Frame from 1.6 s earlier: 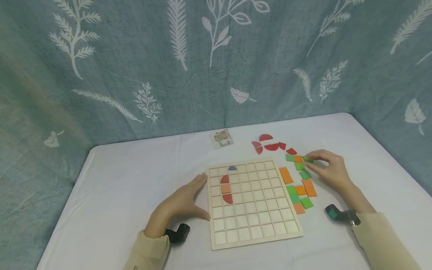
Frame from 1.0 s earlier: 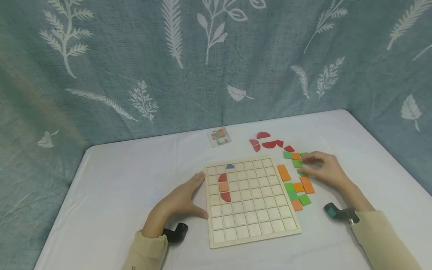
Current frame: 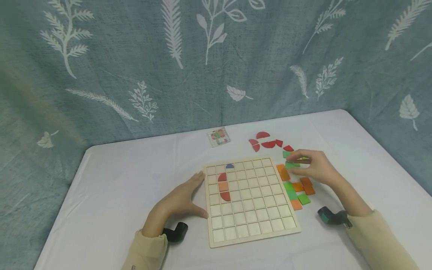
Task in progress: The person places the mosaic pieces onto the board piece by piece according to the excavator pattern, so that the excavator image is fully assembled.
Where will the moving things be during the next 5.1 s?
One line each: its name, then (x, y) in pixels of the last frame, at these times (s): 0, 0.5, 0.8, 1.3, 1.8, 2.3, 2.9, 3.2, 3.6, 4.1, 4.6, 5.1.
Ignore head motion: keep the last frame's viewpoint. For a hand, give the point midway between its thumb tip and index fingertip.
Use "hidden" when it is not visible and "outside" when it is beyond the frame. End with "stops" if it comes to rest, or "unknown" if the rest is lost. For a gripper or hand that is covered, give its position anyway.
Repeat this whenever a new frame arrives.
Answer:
green square tile: (291, 165) (245, 174) (232, 175) stops
right hand: (277, 165) (235, 174) (220, 175) (218, 174) (218, 176) (218, 174) (238, 164) (264, 156) (269, 146) (257, 141) (253, 145) (254, 146)

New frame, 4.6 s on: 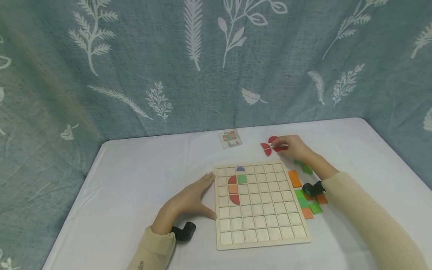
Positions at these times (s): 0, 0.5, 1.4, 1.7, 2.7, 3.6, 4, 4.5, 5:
red quarter-circle tile: (277, 149) (278, 149) (273, 147) (267, 149) (243, 189) stops
right hand: (265, 149) (266, 150) (262, 148) (253, 152) (231, 189) (233, 186) (234, 187) (239, 182) (288, 165)

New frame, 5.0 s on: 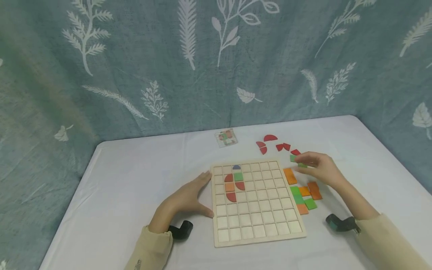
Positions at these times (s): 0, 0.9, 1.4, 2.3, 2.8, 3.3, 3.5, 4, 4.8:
lime green square tile: (302, 166) (303, 166) (302, 166) (266, 177) (242, 193) (241, 197) stops
right hand: (283, 163) (291, 164) (290, 165) (256, 177) (230, 192) (230, 197) (229, 197) (230, 200) (273, 189)

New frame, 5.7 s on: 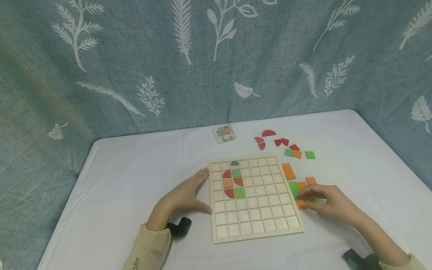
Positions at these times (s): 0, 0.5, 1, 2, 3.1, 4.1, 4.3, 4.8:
orange square tile: (301, 205) (301, 205) (301, 205) (303, 197) (242, 202) stops
right hand: (288, 200) (288, 204) (289, 204) (291, 197) (231, 204) (231, 205) (230, 204) (242, 190)

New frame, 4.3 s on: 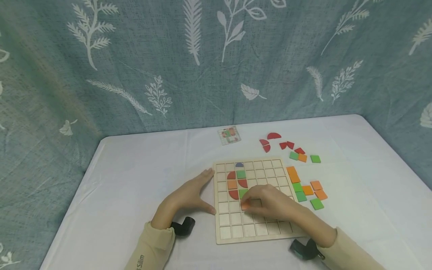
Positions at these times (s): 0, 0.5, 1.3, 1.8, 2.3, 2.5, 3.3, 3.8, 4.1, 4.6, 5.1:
green square tile: (294, 156) (294, 156) (294, 156) (294, 156) (294, 156) (294, 156) (293, 156) (295, 158) (292, 165) (266, 188) (251, 209)
right hand: (234, 205) (247, 191) (290, 161) (284, 157) (281, 156) (282, 155) (282, 155) (285, 156) (281, 164) (257, 186) (240, 208)

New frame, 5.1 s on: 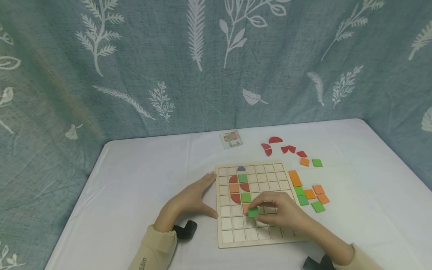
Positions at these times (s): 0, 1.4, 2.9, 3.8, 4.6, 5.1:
green square tile: (253, 212) (250, 223) stops
right hand: (242, 211) (239, 221) (264, 175) (279, 147) stops

